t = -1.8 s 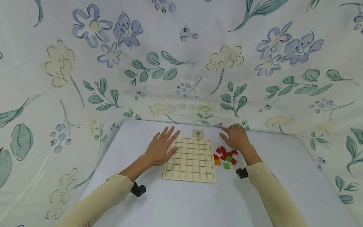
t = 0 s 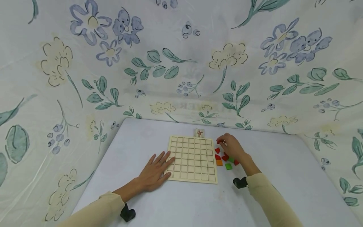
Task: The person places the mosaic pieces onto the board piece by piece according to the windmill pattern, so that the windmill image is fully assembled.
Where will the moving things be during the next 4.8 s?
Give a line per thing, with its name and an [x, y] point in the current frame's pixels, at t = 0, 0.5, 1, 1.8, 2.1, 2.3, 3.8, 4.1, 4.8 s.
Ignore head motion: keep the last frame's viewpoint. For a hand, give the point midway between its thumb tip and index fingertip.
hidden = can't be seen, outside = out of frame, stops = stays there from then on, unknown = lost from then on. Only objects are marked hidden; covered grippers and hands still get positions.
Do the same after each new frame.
red quarter-circle mosaic piece: [220, 141] [201, 141] [193, 145] stops
red quarter-circle mosaic piece: [217, 150] hidden hidden hidden hidden hidden [218, 151] [216, 148] [199, 150]
right hand: [214, 143] [197, 140] [189, 143] [190, 144] [200, 145] [205, 146] [214, 152] [213, 150] [196, 150]

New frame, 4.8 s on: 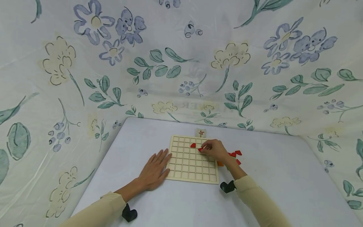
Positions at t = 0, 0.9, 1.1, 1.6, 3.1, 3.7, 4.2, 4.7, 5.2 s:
red quarter-circle mosaic piece: [201, 149] [193, 150] stops
red quarter-circle mosaic piece: [226, 159] [226, 159] [226, 159] [226, 159] [226, 159] [226, 158] [227, 158] [229, 153] [220, 153]
right hand: [198, 150] [191, 150] [190, 150] [190, 150] [220, 153] [222, 158] [222, 160] [221, 156] [215, 154]

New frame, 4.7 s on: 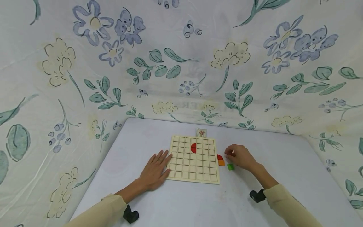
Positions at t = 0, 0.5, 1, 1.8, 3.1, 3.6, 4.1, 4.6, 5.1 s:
red quarter-circle mosaic piece: [229, 153] [221, 153] [217, 151] [209, 152] [199, 151] stops
right hand: [222, 156] [216, 154] [211, 154] [205, 152] [195, 151] [198, 151] [206, 152] [211, 152] [220, 150]

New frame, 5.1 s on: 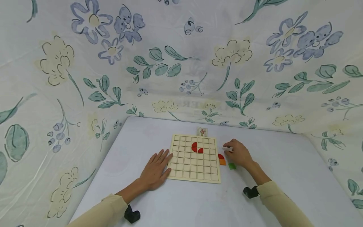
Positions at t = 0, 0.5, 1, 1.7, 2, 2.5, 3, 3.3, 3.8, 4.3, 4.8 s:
red quarter-circle mosaic piece: [240, 152] [240, 152] [241, 151] [242, 151] [241, 148] [230, 144] [216, 147] [211, 146] [206, 149] stops
right hand: [221, 150] [232, 151] [236, 153] [235, 152] [234, 149] [224, 145] [213, 147] [209, 148] [204, 149] [204, 152] [211, 152]

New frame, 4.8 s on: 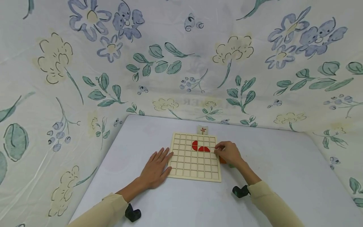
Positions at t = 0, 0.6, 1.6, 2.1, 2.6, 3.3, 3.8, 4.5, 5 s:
red quarter-circle mosaic piece: hidden [231, 151] [229, 150] [220, 147] [211, 151] [195, 152] stops
right hand: [212, 150] [223, 152] [226, 151] [216, 147] [206, 152] [192, 151] [190, 153] stops

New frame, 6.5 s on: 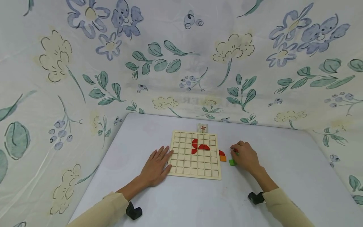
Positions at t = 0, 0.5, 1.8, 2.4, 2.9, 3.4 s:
red quarter-circle mosaic piece: [235, 150] [237, 151] [221, 144] [206, 145] [197, 145] [189, 149]
right hand: [228, 151] [231, 153] [216, 146] [201, 146] [193, 147] [186, 148]

